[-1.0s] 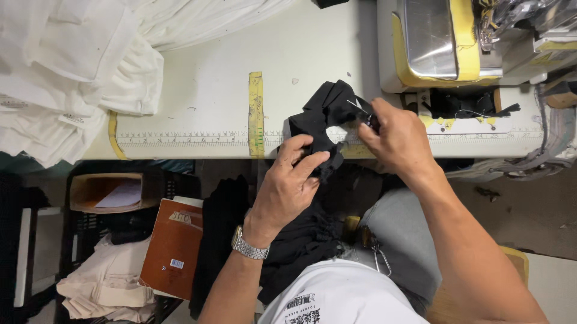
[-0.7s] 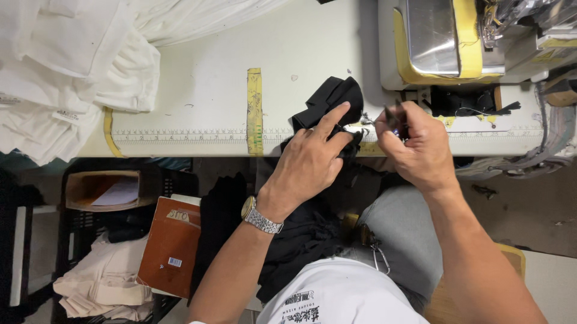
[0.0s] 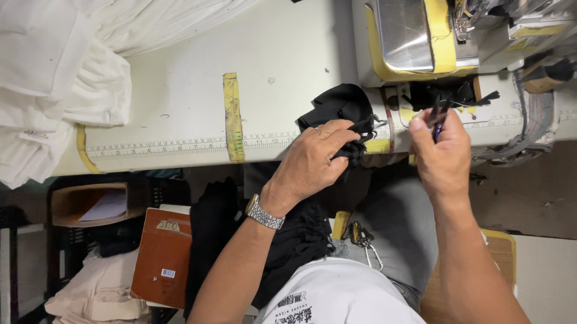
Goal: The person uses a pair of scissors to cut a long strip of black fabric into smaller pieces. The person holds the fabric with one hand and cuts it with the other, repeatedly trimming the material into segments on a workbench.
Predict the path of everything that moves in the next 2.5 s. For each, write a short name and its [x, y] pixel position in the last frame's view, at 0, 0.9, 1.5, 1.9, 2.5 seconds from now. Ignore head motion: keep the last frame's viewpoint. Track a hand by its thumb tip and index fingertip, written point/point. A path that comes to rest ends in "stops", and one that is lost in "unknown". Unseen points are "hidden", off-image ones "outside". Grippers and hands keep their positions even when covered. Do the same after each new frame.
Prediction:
black thread snips: [438, 120] [382, 127] [416, 119] [430, 138] [394, 115]
right hand: [414, 120]/[418, 124] [381, 136]/[387, 128] [415, 125]/[408, 120] [422, 145]/[421, 137] [395, 128]/[390, 123]

